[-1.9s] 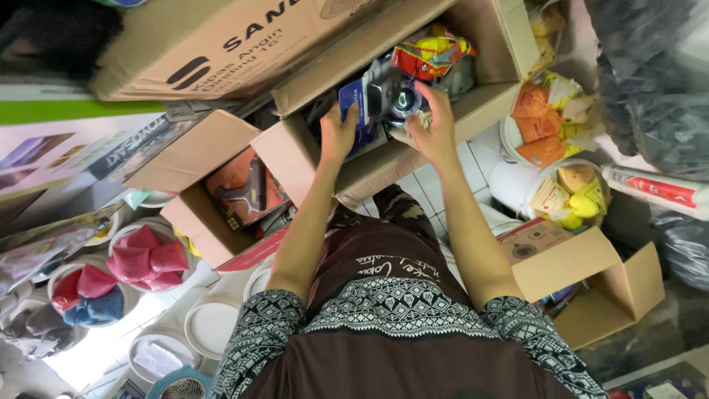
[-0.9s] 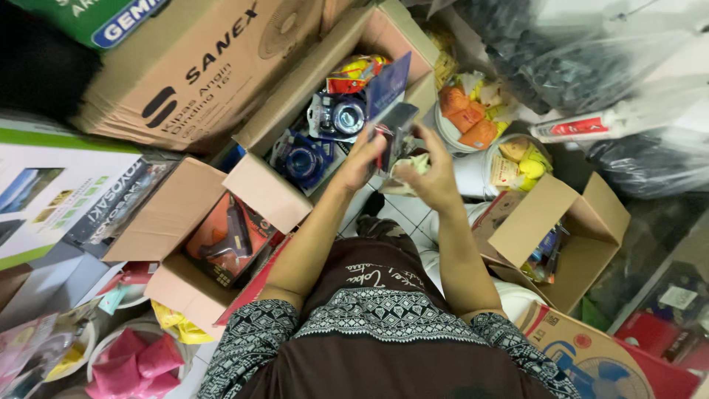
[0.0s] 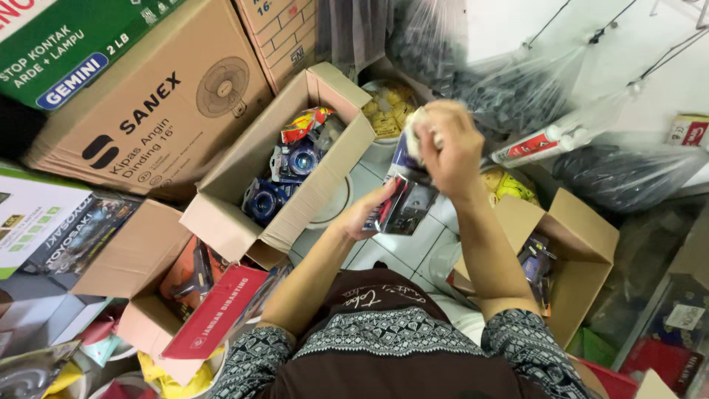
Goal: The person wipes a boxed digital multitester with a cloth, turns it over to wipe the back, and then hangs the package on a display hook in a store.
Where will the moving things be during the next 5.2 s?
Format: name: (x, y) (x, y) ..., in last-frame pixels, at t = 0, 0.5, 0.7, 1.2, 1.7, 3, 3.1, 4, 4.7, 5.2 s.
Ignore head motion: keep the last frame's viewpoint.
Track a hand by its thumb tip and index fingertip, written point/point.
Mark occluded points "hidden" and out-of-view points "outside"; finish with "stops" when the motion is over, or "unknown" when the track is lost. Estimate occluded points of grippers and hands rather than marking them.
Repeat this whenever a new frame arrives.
blue multitester blister package: (405, 194) (409, 157) (400, 167) (387, 155) (363, 143) (362, 122) (357, 118) (343, 127) (386, 160) (393, 196)
pale yellow cloth: (417, 133) (395, 184) (408, 167) (394, 163) (393, 155) (379, 163) (380, 175) (395, 173) (393, 169) (410, 157)
left hand: (389, 180)/(414, 190) (393, 172)/(412, 165) (386, 174)/(404, 161) (369, 155)/(394, 153) (340, 139)/(380, 131) (362, 126)/(375, 117) (339, 109)/(367, 104) (305, 98)/(357, 97) (375, 151)/(398, 150) (389, 178)/(400, 189)
right hand: (418, 124)/(428, 112) (402, 173)/(406, 160) (416, 154)/(416, 151) (399, 165)/(397, 155) (399, 166)/(398, 148) (375, 184)/(370, 166) (373, 193)/(366, 182) (374, 191)/(370, 190) (404, 151)/(400, 152) (423, 140)/(426, 150)

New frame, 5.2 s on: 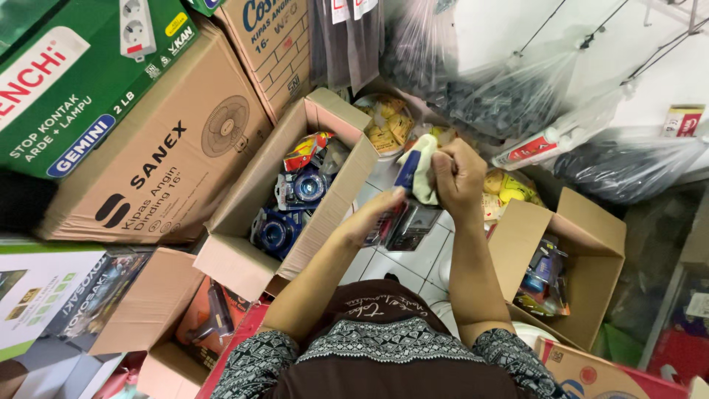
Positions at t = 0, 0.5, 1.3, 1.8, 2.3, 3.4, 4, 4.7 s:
blue multitester blister package: (407, 205) (429, 182) (404, 146) (358, 109) (395, 143) (390, 135) (395, 133) (368, 141)
pale yellow cloth: (423, 166) (505, 140) (448, 174) (405, 208) (421, 177) (424, 212) (428, 200) (408, 217)
left hand: (402, 188)/(413, 196) (420, 224)/(411, 200) (400, 187)/(389, 161) (360, 157)/(350, 133) (415, 194)/(384, 137) (374, 151)/(406, 143) (365, 131)/(407, 132) (340, 153)/(374, 94)
right hand: (436, 149)/(438, 158) (551, 140)/(550, 124) (444, 181)/(445, 160) (425, 195)/(424, 191) (398, 199)/(424, 167) (425, 182)/(430, 160) (414, 187)/(420, 177) (419, 176)/(421, 171)

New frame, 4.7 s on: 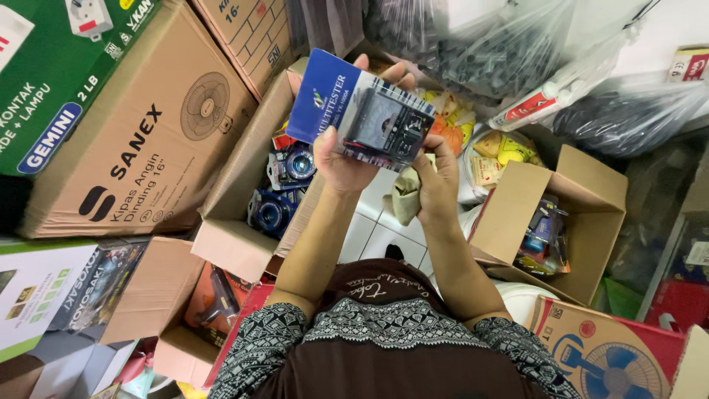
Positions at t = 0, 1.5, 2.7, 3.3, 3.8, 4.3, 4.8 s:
blue multitester blister package: (360, 113) (422, 124) (397, 128) (394, 146) (386, 142) (378, 131) (373, 128)
pale yellow cloth: (407, 193) (458, 177) (414, 199) (397, 209) (400, 209) (406, 204) (407, 205)
left hand: (329, 128)/(364, 59) (370, 121)/(372, 117) (383, 188)/(375, 81) (402, 180)/(402, 101) (390, 173)/(403, 105) (372, 156)/(394, 84) (364, 151)/(393, 76)
right hand: (416, 149)/(418, 143) (476, 138)/(482, 126) (433, 155)/(432, 137) (406, 165)/(395, 159) (412, 166)/(400, 152) (415, 164)/(407, 148) (421, 164)/(413, 142)

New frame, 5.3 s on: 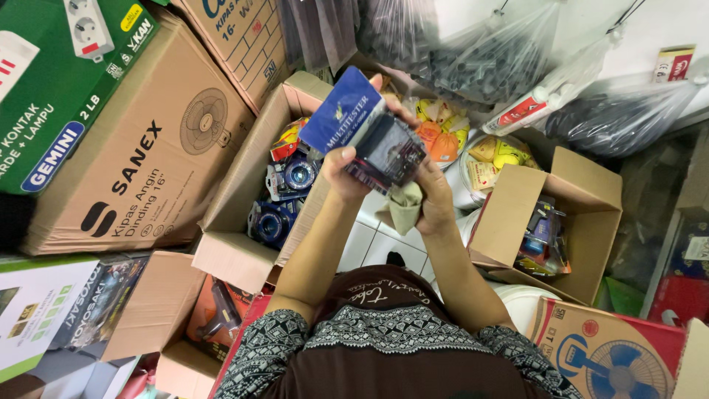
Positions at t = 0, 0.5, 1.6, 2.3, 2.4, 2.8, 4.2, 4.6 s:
blue multitester blister package: (363, 131) (394, 110) (431, 9) outside outside outside outside outside
pale yellow cloth: (403, 206) (433, 178) (522, 22) outside outside outside outside outside
left hand: (349, 152)/(378, 79) (393, 138)/(419, 67) outside outside outside outside outside outside
right hand: (421, 166)/(409, 147) (445, 134)/(442, 123) (466, 53)/(472, 44) outside outside outside outside outside

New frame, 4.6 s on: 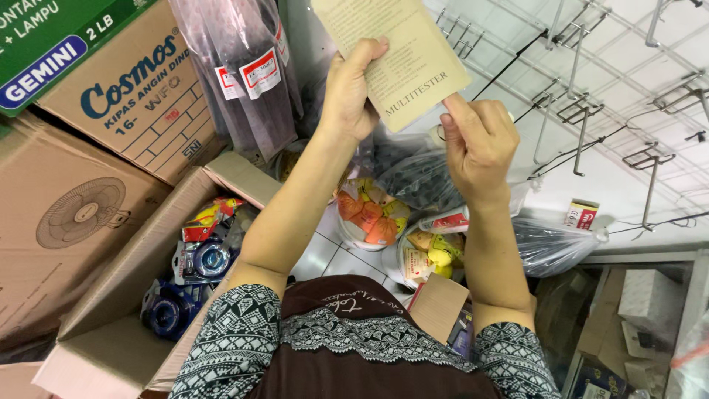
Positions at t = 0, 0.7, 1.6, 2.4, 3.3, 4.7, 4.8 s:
blue multitester blister package: (393, 53) (395, 73) (400, 79) (397, 76) (394, 64) outside outside
pale yellow cloth: (507, 117) (425, 141) (466, 142) (488, 121) (475, 148) outside outside
left hand: (380, 43)/(390, 31) (382, 69)/(396, 64) (385, 78)/(401, 68) (402, 95)/(386, 70) (397, 108)/(378, 44) outside outside
right hand: (440, 111)/(446, 97) (427, 114)/(432, 104) (435, 123)/(445, 125) (421, 129)/(429, 128) (474, 114)/(490, 101) outside outside

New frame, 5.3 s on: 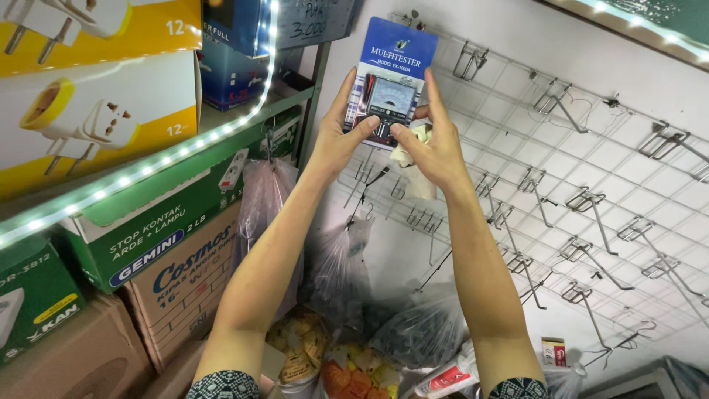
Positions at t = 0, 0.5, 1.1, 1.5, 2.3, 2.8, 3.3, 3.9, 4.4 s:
blue multitester blister package: (388, 84) (400, 80) (401, 70) (396, 82) (358, 114) hidden hidden hidden hidden
pale yellow cloth: (414, 161) (421, 157) (424, 156) (414, 163) (334, 312) outside outside outside hidden
left hand: (377, 121)/(356, 69) (385, 110)/(367, 64) (387, 104)/(370, 63) (376, 121)/(361, 81) (336, 313)/(345, 291) outside outside outside outside
right hand: (397, 131)/(432, 71) (404, 121)/(438, 67) (402, 113)/(433, 55) (395, 128)/(430, 76) (344, 311)/(339, 302) outside outside outside outside

